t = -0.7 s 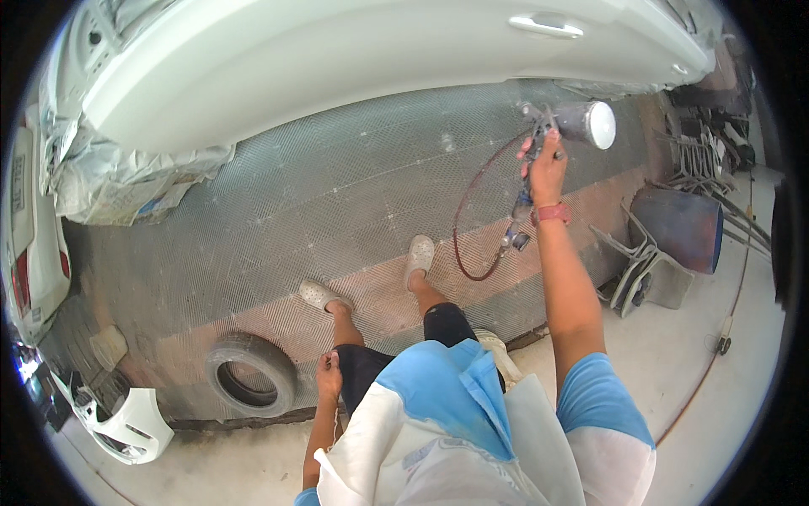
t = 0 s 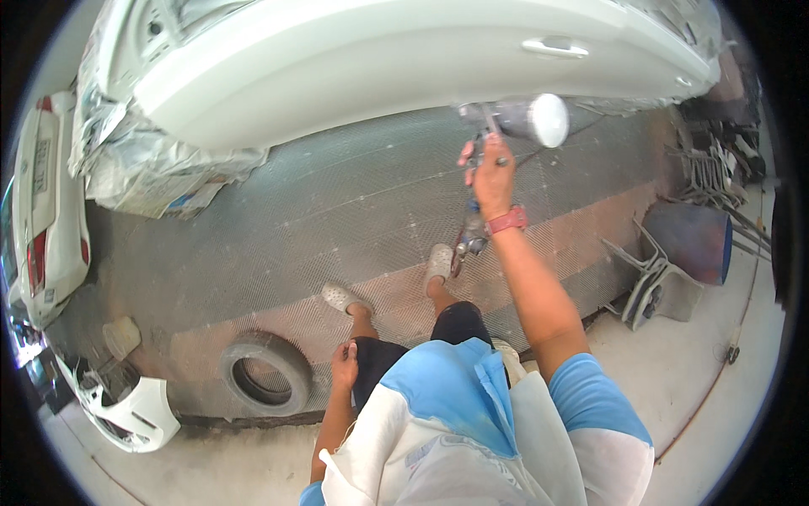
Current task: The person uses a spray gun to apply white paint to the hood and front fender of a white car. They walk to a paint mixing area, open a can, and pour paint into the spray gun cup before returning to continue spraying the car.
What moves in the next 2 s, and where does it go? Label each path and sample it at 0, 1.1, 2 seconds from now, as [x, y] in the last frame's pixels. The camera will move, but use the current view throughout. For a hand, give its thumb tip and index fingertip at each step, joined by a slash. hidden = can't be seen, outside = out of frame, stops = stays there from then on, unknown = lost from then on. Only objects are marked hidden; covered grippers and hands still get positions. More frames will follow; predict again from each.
paint spray gun with white-lidded cup and red hose: [501, 123] [592, 120] [447, 54]
left hand: [353, 345]/[352, 342] [347, 340]/[343, 337] [451, 295]/[436, 266]
right hand: [490, 134]/[471, 141] [581, 126]/[565, 114] [431, 71]/[417, 60]

